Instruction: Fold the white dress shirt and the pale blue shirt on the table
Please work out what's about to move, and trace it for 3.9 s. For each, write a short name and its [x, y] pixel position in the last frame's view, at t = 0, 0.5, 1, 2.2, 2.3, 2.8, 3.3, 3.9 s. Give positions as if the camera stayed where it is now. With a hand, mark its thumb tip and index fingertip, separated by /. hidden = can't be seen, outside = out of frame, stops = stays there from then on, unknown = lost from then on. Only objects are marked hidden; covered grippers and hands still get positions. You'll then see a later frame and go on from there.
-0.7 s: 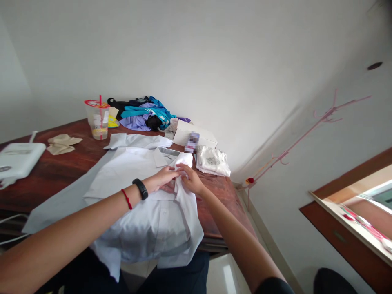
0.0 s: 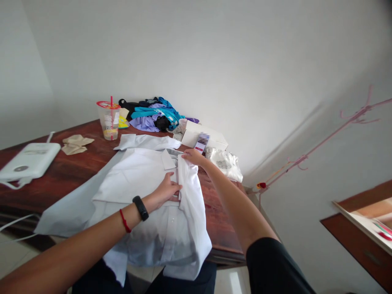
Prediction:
left hand: [184, 186]/[176, 173] [205, 260]/[201, 224] [190, 248]/[192, 242] [168, 230]/[167, 229] [175, 216]/[173, 209] [179, 194]/[183, 185] [183, 245]/[196, 212] [181, 257]/[194, 221]
right hand: [182, 156]/[183, 159] [180, 156]/[180, 158] [182, 155]/[181, 156] [176, 185]/[176, 170] [172, 214]/[173, 189] [189, 235]/[187, 214] [195, 208]/[197, 192] [185, 189]/[187, 176]

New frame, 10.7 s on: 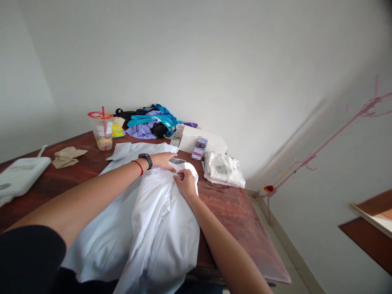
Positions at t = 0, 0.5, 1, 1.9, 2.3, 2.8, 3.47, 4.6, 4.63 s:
white dress shirt: [164, 220] [166, 220] [169, 218] [169, 219] [170, 219] [173, 209] [177, 191] [146, 204] [150, 204]
left hand: [176, 171]/[180, 158] [177, 170]/[175, 166] unknown
right hand: [176, 176]/[177, 175] [176, 175]/[179, 177] [176, 175]/[180, 176] [176, 175]/[178, 175] [178, 174]/[176, 173] [110, 280]/[104, 257] [157, 247]/[174, 212] [234, 244]/[232, 226] [237, 250]/[234, 226]

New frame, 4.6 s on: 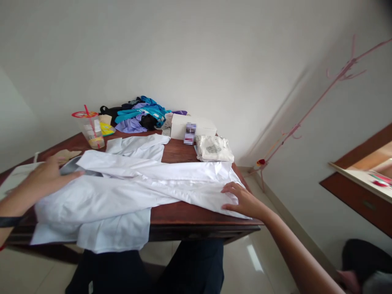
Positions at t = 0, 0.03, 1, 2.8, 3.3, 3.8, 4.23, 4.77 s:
white dress shirt: [144, 186] [144, 183] [144, 183] hidden [141, 193] [152, 201] [147, 197] [140, 196]
right hand: [223, 205]/[222, 193] [226, 209]/[223, 193] [242, 215]/[236, 208] unknown

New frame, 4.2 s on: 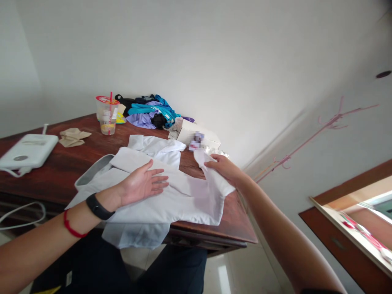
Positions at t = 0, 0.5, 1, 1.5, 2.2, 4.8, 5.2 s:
white dress shirt: [159, 192] [147, 191] [139, 192] [148, 185] [160, 191] [125, 190] [125, 196]
left hand: [156, 161]/[166, 171] [151, 163]/[164, 173] [123, 160]/[142, 163] [181, 153]/[204, 160] [231, 212]/[224, 196] unknown
right hand: [203, 166]/[204, 165] [168, 158]/[169, 157] [118, 156]/[126, 156] [198, 148]/[196, 147] [250, 186]/[245, 188] [106, 158]/[110, 157] [107, 165]/[108, 159]

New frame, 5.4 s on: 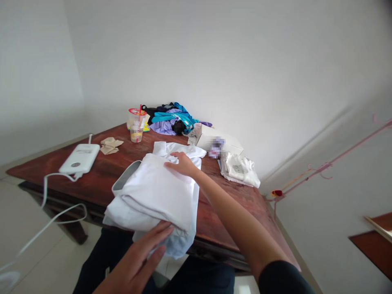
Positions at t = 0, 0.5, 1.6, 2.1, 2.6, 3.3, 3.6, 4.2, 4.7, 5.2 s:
white dress shirt: [153, 196] [164, 203] [224, 214] [217, 216] [220, 214] [220, 217] [253, 190] [245, 167] [250, 167] [250, 167]
left hand: [164, 250]/[172, 230] [133, 224]/[121, 208] [211, 191]/[210, 181] [193, 194]/[194, 189] [200, 181]/[185, 169] [205, 181]/[204, 161] [235, 160]/[237, 141] [239, 170]/[232, 157] [227, 171]/[226, 161] [195, 180]/[199, 178]
right hand: [164, 165]/[169, 156] [169, 174]/[172, 171] [221, 202]/[222, 186] [213, 206]/[211, 189] [240, 201]/[236, 196] [236, 210]/[233, 202] [268, 185]/[267, 178] [254, 169]/[259, 168] [228, 174]/[228, 163] [202, 182]/[199, 177]

